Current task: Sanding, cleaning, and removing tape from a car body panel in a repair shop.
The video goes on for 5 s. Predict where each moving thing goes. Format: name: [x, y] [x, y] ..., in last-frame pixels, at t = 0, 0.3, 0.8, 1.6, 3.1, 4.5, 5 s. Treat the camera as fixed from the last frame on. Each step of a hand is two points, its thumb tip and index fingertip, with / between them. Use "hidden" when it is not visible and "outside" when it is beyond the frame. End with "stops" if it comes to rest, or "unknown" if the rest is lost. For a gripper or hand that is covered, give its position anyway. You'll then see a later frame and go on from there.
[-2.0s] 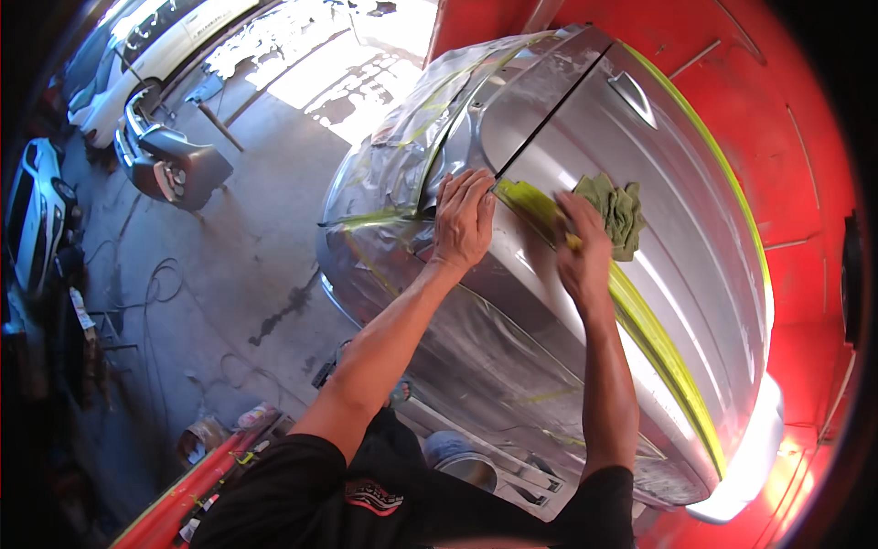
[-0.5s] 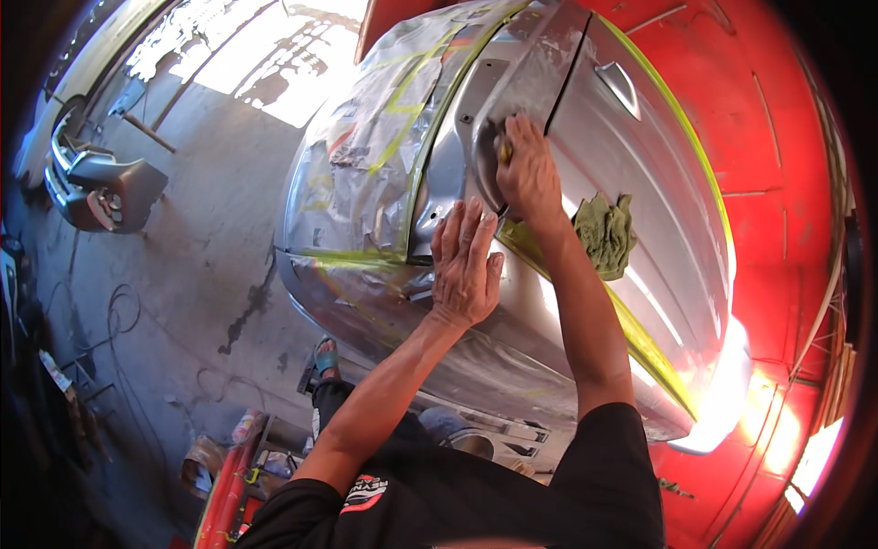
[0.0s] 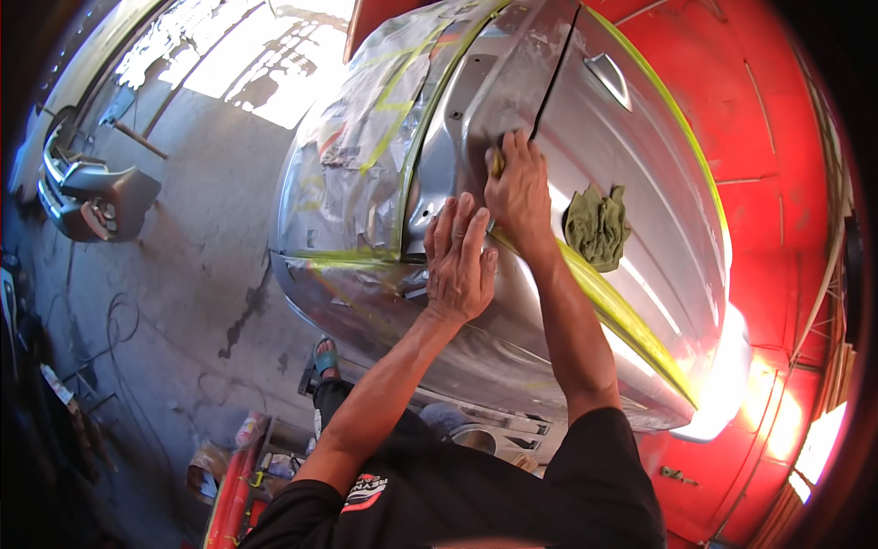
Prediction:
small folded sandpaper: [497, 161] [507, 143] [539, 160] [478, 160] hidden hidden hidden
green cloth: [597, 228] [597, 228] [597, 228] [597, 228] [590, 224] [599, 209] [596, 206]
left hand: [489, 249]/[479, 209] [491, 250]/[483, 210] [488, 248]/[483, 211] [488, 246]/[476, 208] [505, 75]/[519, 60] [509, 90]/[527, 83] [518, 96]/[536, 92]
right hand: [493, 158]/[507, 137] [503, 150]/[515, 136] [520, 157]/[529, 140] [489, 148]/[492, 124] [582, 181]/[611, 166] [588, 172]/[605, 163] [587, 170]/[603, 162]

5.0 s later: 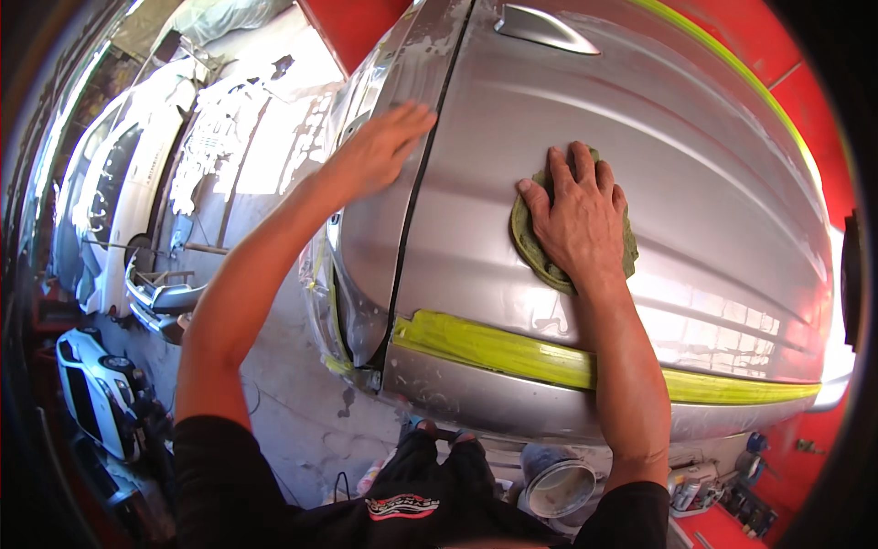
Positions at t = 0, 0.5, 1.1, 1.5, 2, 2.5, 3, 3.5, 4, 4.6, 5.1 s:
small folded sandpaper: hidden [387, 132] [372, 140] [372, 184] [364, 167] hidden hidden hidden hidden hidden hidden
left hand: [409, 138]/[432, 117] [390, 164]/[413, 143] [362, 180]/[404, 159] [366, 199]/[405, 173] [357, 164]/[394, 140] [360, 121]/[392, 100] [399, 104]/[404, 81] [423, 67]/[431, 54] [437, 34]/[440, 27] [420, 53]/[426, 44] [440, 28]/[440, 20]

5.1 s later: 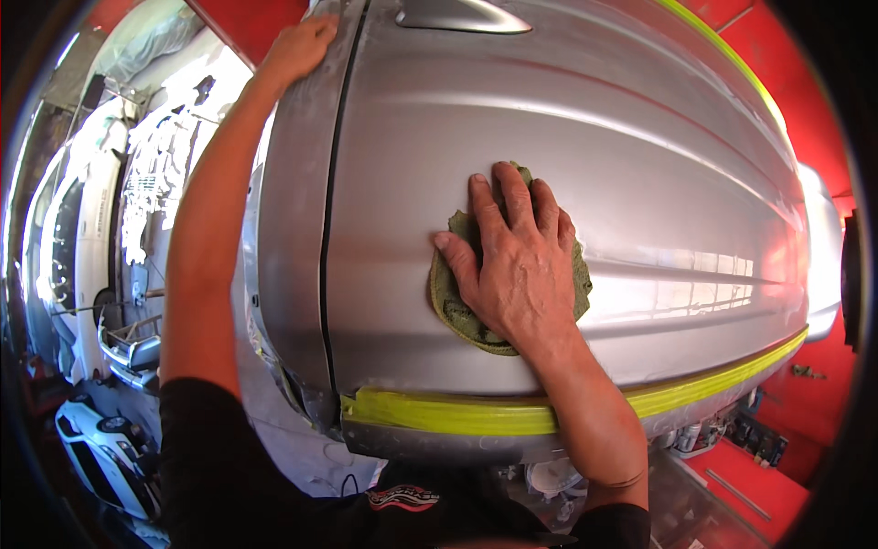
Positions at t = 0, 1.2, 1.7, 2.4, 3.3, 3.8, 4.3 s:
left hand: [332, 27]/[332, 16] [348, 36]/[354, 24] outside [378, 21]/[390, 9] [375, 15]/[384, 7] [368, 19]/[382, 8] [359, 29]/[376, 17]

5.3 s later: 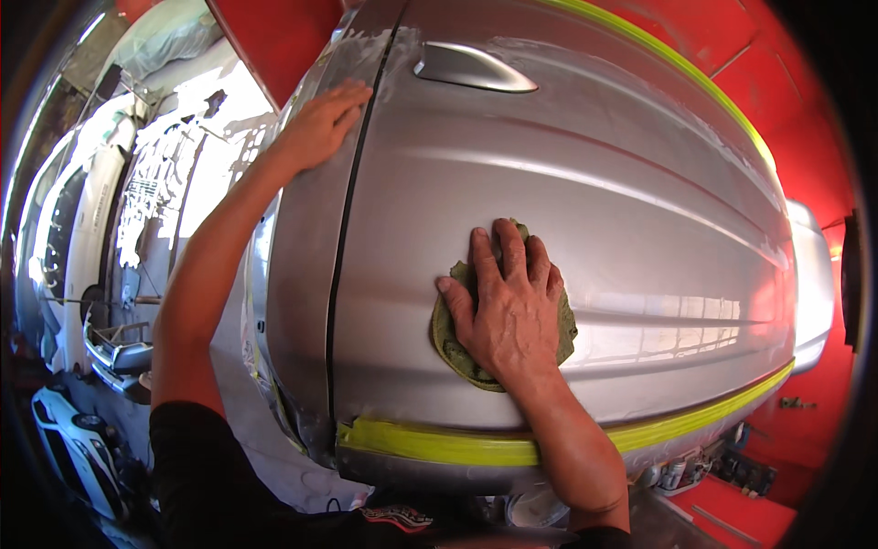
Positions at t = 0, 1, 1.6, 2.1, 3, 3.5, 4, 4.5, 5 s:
left hand: [353, 109]/[367, 90] [348, 124]/[357, 108] [342, 110]/[349, 96] [342, 127]/[357, 107] [362, 47]/[371, 39] [337, 65]/[341, 56] [335, 118]/[347, 99] [343, 179]/[360, 155] [370, 69]/[375, 55]

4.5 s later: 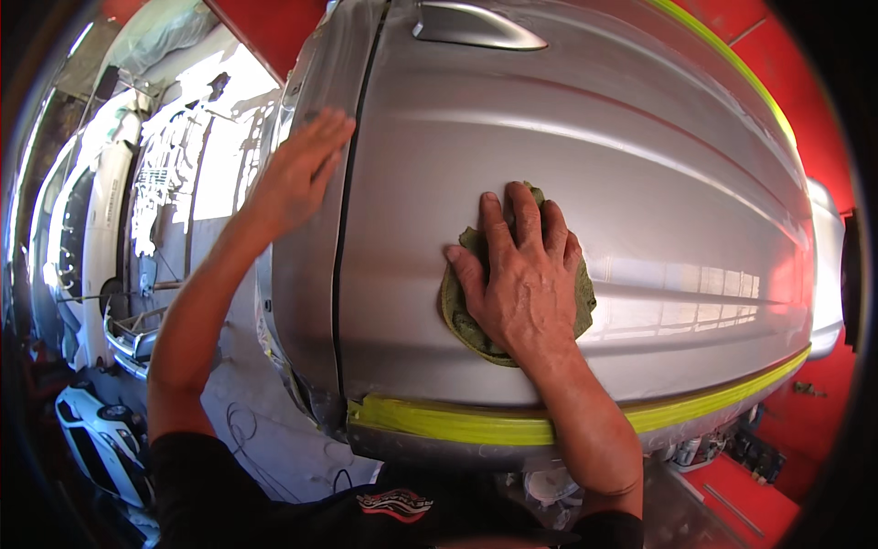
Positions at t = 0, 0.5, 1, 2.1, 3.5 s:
green cloth: [516, 283] [509, 285] [494, 273] [500, 270] [497, 281]
left hand: [332, 149]/[348, 123] [354, 34]/[359, 19] [286, 73]/[293, 59] [274, 168]/[286, 142] [329, 63]/[338, 45]
right hand: [463, 252]/[498, 202] [452, 249]/[485, 199] [423, 241]/[468, 191] [434, 236]/[479, 190] [442, 248]/[477, 195]

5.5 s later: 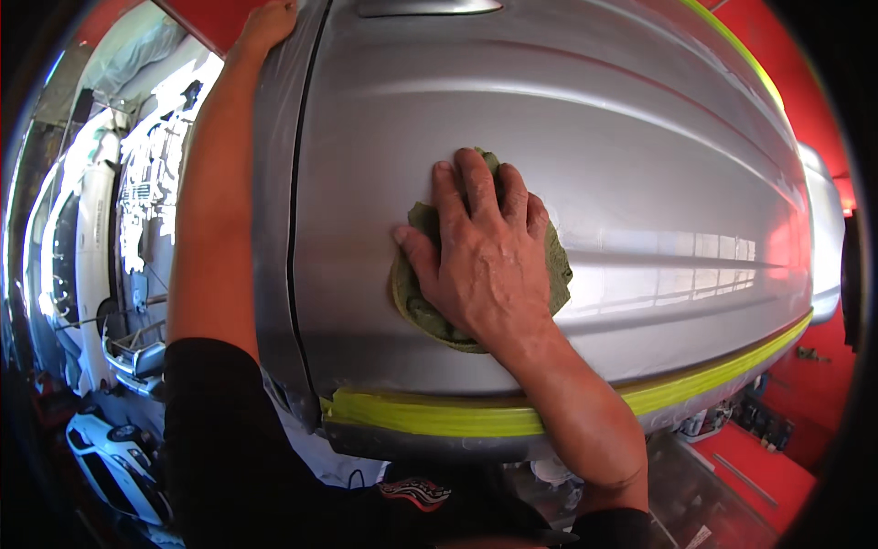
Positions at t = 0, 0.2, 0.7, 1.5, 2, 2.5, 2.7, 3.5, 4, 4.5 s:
small folded sandpaper: hidden hidden hidden hidden hidden [291, 198] [274, 220] [281, 250] hidden hidden
green cloth: [479, 261] [497, 256] [487, 256] [500, 255] [491, 254] [492, 253] [495, 254] [491, 250] [494, 249] [501, 251]
left hand: [300, 10]/[301, 3] [301, 106]/[312, 81] [328, 36]/[335, 21] [334, 84]/[345, 62] [312, 125]/[327, 97] [297, 205]/[314, 173] [296, 242]/[312, 210] [291, 250]/[312, 217] [291, 237]/[304, 203] [304, 175]/[311, 143]
right hand: [418, 230]/[460, 169] [438, 223]/[477, 167] [431, 220]/[469, 164] [444, 219]/[481, 166] [439, 215]/[475, 163] [437, 214]/[473, 162] [438, 213]/[474, 162] [436, 211]/[472, 161] [438, 211]/[473, 161] [444, 211]/[479, 164]

